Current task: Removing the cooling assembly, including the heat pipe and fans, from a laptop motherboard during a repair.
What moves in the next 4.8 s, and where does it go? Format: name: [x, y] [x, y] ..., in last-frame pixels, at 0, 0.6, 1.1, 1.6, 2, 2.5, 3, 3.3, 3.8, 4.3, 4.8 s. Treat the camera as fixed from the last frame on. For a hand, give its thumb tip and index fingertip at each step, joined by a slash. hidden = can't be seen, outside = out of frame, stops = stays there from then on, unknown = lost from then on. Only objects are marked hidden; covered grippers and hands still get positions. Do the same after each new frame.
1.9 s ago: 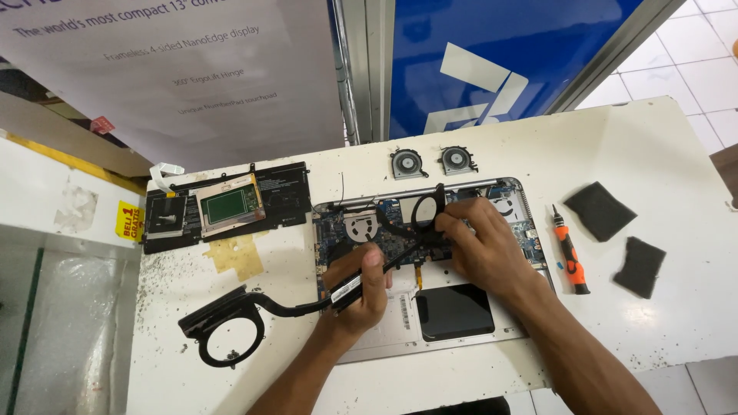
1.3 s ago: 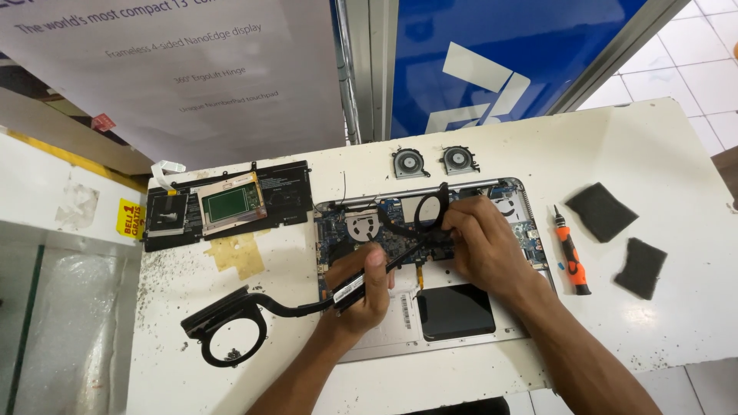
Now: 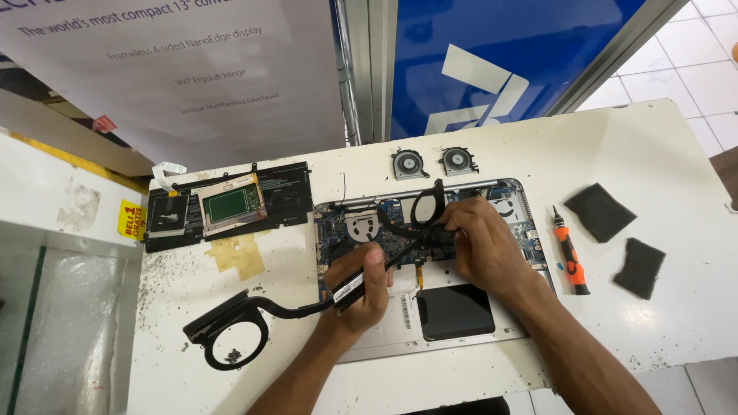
black heat pipe assembly: [337, 299] [337, 298] [336, 300] [337, 299] [337, 300] [340, 301] [343, 299] [347, 300] [349, 303] [361, 312] [356, 312]
small black foam piece: hidden hidden hidden hidden hidden hidden hidden [434, 226] [435, 225] [458, 216] [461, 214]
left hand: [373, 251]/[389, 281] [375, 252]/[391, 282] [376, 250]/[390, 283] [376, 254]/[393, 281] [374, 252]/[392, 281] [378, 256]/[394, 286] [381, 251]/[396, 282] [387, 251]/[397, 284] [391, 255]/[395, 286] [405, 268]/[398, 290] [403, 268]/[393, 291]
right hand: [457, 221]/[445, 227] [457, 220]/[445, 225] [455, 221]/[445, 226] [454, 221]/[443, 226] [454, 221]/[443, 227] [457, 215]/[446, 222] [438, 224]/[435, 227] [443, 220]/[436, 219] [441, 224]/[443, 222] [459, 213]/[463, 212] [459, 212]/[469, 215]

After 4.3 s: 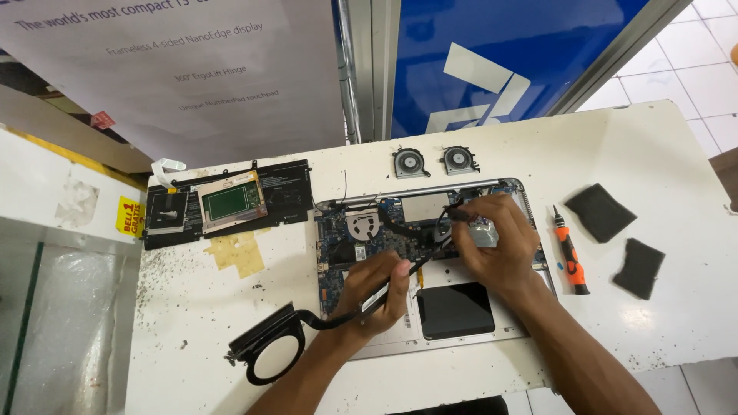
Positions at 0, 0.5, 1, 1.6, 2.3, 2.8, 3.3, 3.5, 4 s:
right hand: [461, 212]/[465, 210] [461, 210]/[470, 214] [465, 209]/[470, 214] [466, 210]/[473, 214] [468, 212]/[474, 213] [466, 219]/[473, 219] [464, 223]/[470, 223] [467, 222]/[472, 225] [470, 219]/[476, 219]

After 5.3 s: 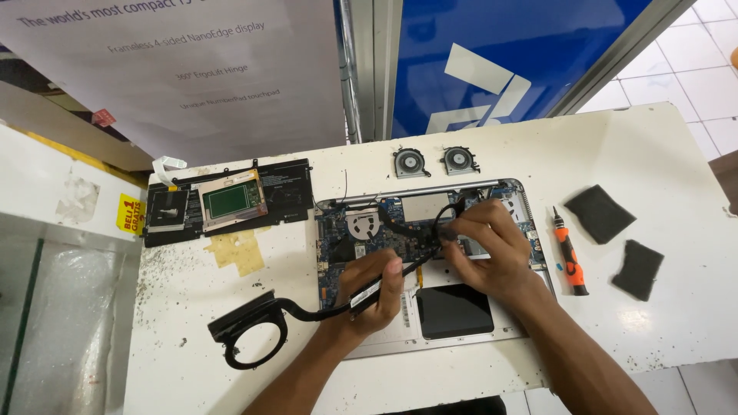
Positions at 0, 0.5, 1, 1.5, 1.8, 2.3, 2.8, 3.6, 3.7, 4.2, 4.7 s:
black heat pipe assembly: [351, 305] [352, 306] [360, 315] [358, 312] [350, 308] [337, 290] [356, 319] [378, 319] [378, 315] [377, 320] [377, 321]
small black foam piece: [446, 233] [445, 234] [463, 216] [454, 217] [442, 228] [440, 229] [438, 225] [446, 205] [447, 205] [453, 204] [440, 209]
left hand: [399, 261]/[404, 290] [400, 259]/[405, 288] [409, 265]/[409, 296] [406, 262]/[402, 296] [397, 259]/[402, 287] [385, 260]/[406, 240] [396, 272]/[406, 283] [423, 265]/[410, 275] [421, 265]/[412, 279] [421, 270]/[412, 288] [416, 270]/[405, 281]
right hand: [446, 232]/[448, 231] [440, 236]/[440, 232] [461, 217]/[466, 228] [453, 218]/[454, 224] [441, 231]/[441, 235] [442, 231]/[446, 228] [437, 232]/[433, 242] [457, 203]/[451, 217] [452, 210]/[453, 215] [454, 208]/[466, 220] [441, 212]/[455, 229]

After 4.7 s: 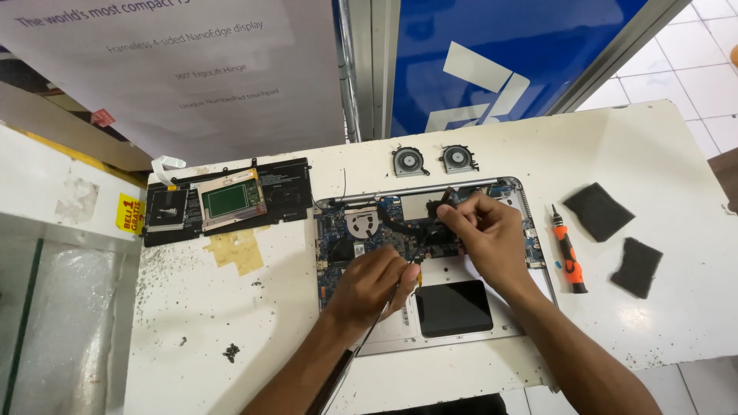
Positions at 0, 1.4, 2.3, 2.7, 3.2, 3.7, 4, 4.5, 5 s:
black heat pipe assembly: [376, 320] [354, 300] [367, 306] [363, 301] [364, 300] [326, 279] [330, 278] [334, 280] [315, 271]
small black foam piece: [439, 209] [460, 193] [449, 213] [460, 204] [473, 194] [486, 184] [459, 194] [459, 214] [490, 192]
left hand: [415, 270]/[405, 280] [400, 256]/[399, 286] [418, 261]/[411, 285] [412, 258]/[405, 284] [413, 261]/[406, 284] [374, 252]/[396, 267] [376, 243]/[390, 275] [380, 251]/[398, 279] [357, 235]/[381, 276]
right hand: [440, 211]/[454, 228] [474, 192]/[465, 192] [459, 208]/[446, 213] [449, 228]/[435, 230] [451, 229]/[437, 227] [489, 187]/[489, 176] [468, 201]/[470, 186] [453, 217]/[458, 211] [493, 189]/[495, 181]

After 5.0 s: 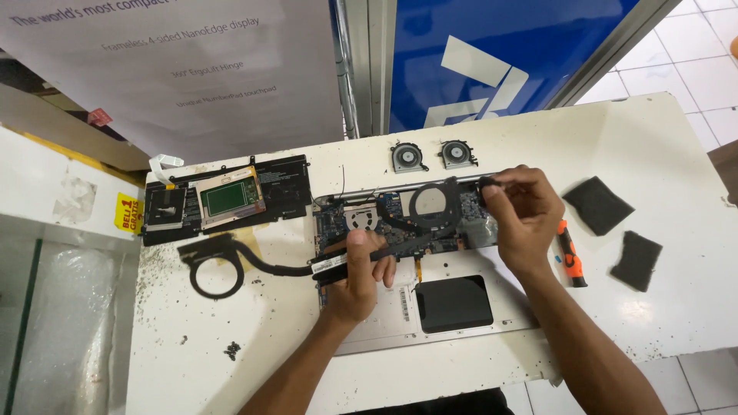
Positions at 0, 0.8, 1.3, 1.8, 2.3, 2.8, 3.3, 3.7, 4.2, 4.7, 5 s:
black heat pipe assembly: [314, 270] [309, 265] [312, 274] [332, 276] [328, 278] [322, 276] [325, 279] [331, 280] [338, 283] [332, 285] [324, 282]
small black foam piece: [488, 188] [449, 198] [457, 207] [463, 197] [442, 229] hidden hidden hidden hidden hidden hidden
left hand: [355, 233]/[380, 274] [348, 230]/[372, 269] [354, 239]/[379, 279] [376, 245]/[394, 284] [369, 243]/[390, 283] [361, 239]/[387, 277] [364, 240]/[388, 281] [373, 242]/[391, 281] [381, 255]/[395, 290] [375, 243]/[392, 280] [364, 240]/[388, 278]
right hand: [490, 185]/[493, 177] [456, 200]/[461, 196] [460, 203]/[464, 201] [466, 195]/[471, 194] [443, 230]/[441, 229] [438, 221]/[427, 223] [447, 217]/[431, 228] [446, 218]/[427, 230] [436, 229]/[425, 239] [436, 229]/[424, 235] [449, 217]/[435, 224]

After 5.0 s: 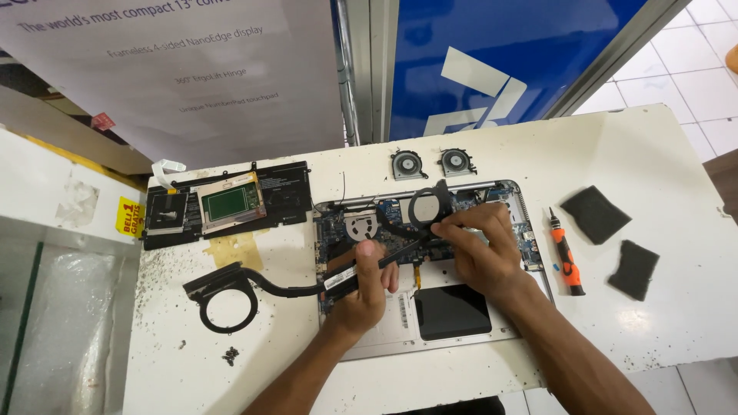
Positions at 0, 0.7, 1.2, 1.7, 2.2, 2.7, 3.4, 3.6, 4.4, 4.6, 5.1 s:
black heat pipe assembly: [325, 286] [333, 286] [331, 288] [331, 289] [331, 290] [330, 291] [327, 289] [342, 291] [359, 298] stops
left hand: [365, 245]/[388, 283] [374, 250]/[390, 287] [373, 249]/[391, 289] [371, 251]/[391, 289] [377, 251]/[386, 281] [375, 252]/[386, 280] [371, 246]/[382, 281] [391, 252]/[389, 292] [408, 264]/[409, 301] stops
right hand: [449, 223]/[435, 230] [441, 224]/[431, 232] [442, 222]/[434, 232] [443, 222]/[431, 230] [454, 227]/[436, 230] [456, 224]/[435, 229] [462, 225]/[435, 229] [445, 234]/[427, 235] [459, 211]/[452, 214] [460, 209]/[455, 210] [466, 221]/[446, 223]

